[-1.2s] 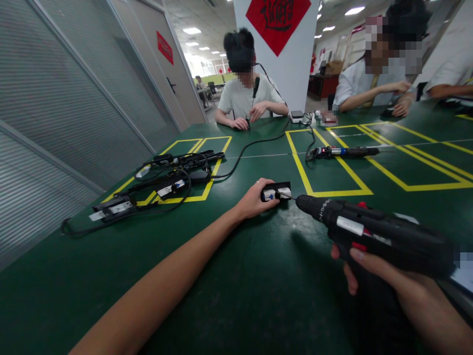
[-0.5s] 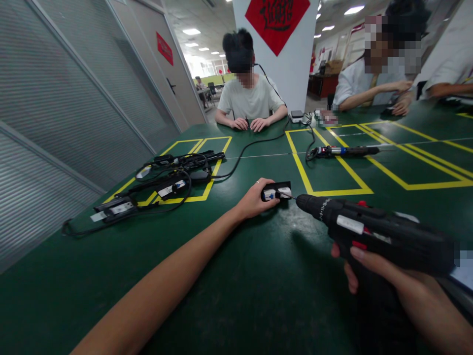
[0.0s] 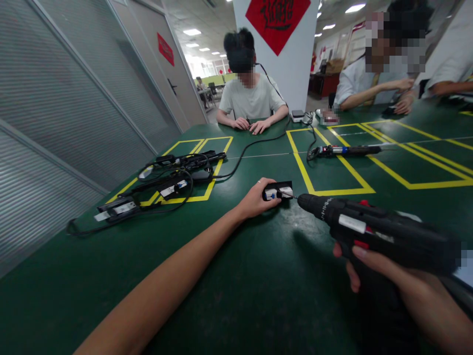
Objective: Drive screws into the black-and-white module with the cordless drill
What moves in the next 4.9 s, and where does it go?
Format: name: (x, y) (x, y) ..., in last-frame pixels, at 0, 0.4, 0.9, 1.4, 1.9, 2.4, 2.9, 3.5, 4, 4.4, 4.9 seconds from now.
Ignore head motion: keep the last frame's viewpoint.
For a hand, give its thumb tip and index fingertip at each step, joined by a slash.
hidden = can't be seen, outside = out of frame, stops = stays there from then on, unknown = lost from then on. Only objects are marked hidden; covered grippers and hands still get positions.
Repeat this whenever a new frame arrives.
right hand: (356, 244)/(346, 262) (357, 245)/(347, 262) (353, 246)/(341, 261) (349, 248)/(337, 248) (351, 261)/(339, 266) (346, 258)/(353, 295) (349, 259)/(341, 277) (349, 259)/(342, 280) (350, 256)/(342, 270) (347, 255)/(342, 278) (350, 251)/(338, 260)

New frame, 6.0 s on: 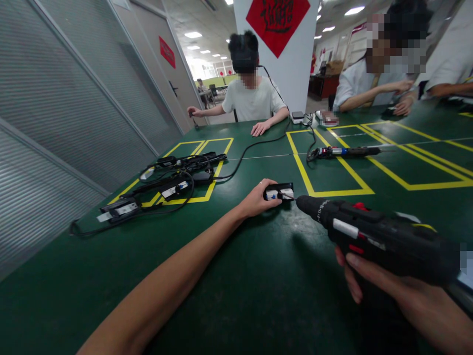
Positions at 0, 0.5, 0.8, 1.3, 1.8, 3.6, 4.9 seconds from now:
right hand: (352, 258)/(358, 293) (354, 252)/(347, 275) (358, 252)/(349, 271) (353, 248)/(343, 259) (351, 250)/(344, 256) (353, 247)/(340, 250) (358, 252)/(344, 260)

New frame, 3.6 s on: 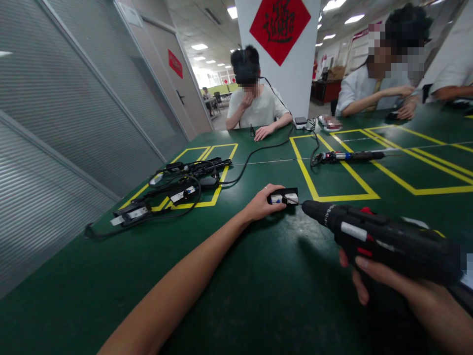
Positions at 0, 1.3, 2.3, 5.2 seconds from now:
black and red cordless drill: (382, 246) (383, 243) (384, 246) (373, 248)
right hand: (357, 251)/(345, 255) (362, 257)/(349, 265) (363, 263)/(366, 296) (338, 266)/(341, 273)

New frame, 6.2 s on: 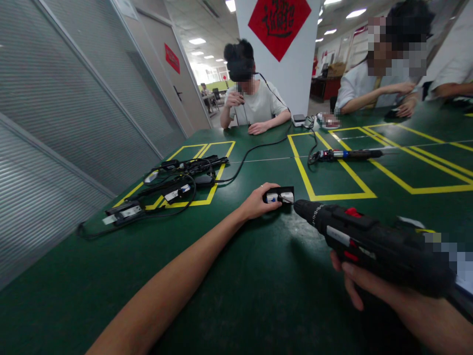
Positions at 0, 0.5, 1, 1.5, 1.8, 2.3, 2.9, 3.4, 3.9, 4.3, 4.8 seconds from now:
right hand: (339, 260)/(339, 268) (336, 268)/(334, 269) (339, 261)/(334, 267) (337, 263)/(334, 269) (344, 265)/(351, 293) (344, 263)/(350, 290) (343, 260)/(340, 273) (343, 263)/(352, 299) (344, 262)/(357, 297) (340, 260)/(339, 269) (334, 263)/(336, 267)

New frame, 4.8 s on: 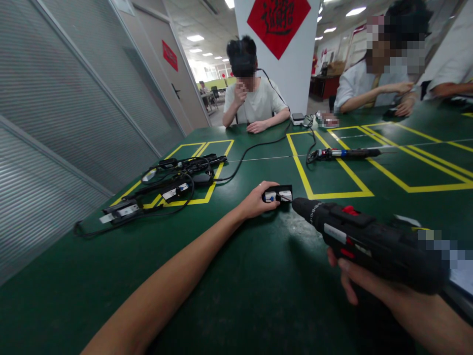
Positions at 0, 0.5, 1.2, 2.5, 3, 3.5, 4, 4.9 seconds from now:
right hand: (331, 261)/(332, 265) (331, 259)/(333, 266) (332, 259)/(333, 266) (331, 259)/(334, 265) (332, 260)/(333, 264) (331, 261)/(332, 265) (336, 259)/(335, 266) (339, 263)/(335, 274)

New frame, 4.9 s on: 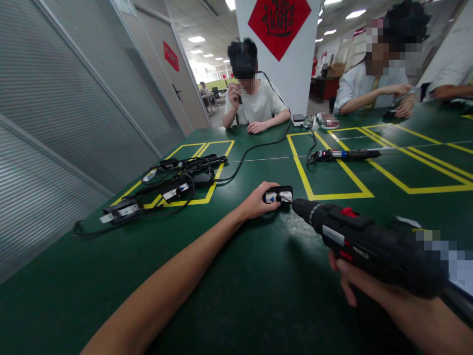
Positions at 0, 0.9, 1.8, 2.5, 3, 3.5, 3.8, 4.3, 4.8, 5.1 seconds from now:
black and red cordless drill: (364, 248) (363, 249) (363, 248) (366, 248) (365, 251) (362, 253) (359, 253) (362, 259) stops
right hand: (340, 263)/(336, 275) (338, 261)/(349, 290) (336, 262)/(341, 281) (332, 259)/(335, 266) (340, 265)/(351, 301) (336, 266)/(353, 297) (336, 276)/(350, 304) (339, 284)/(333, 278) (336, 277)/(331, 272) (335, 276)/(330, 273)

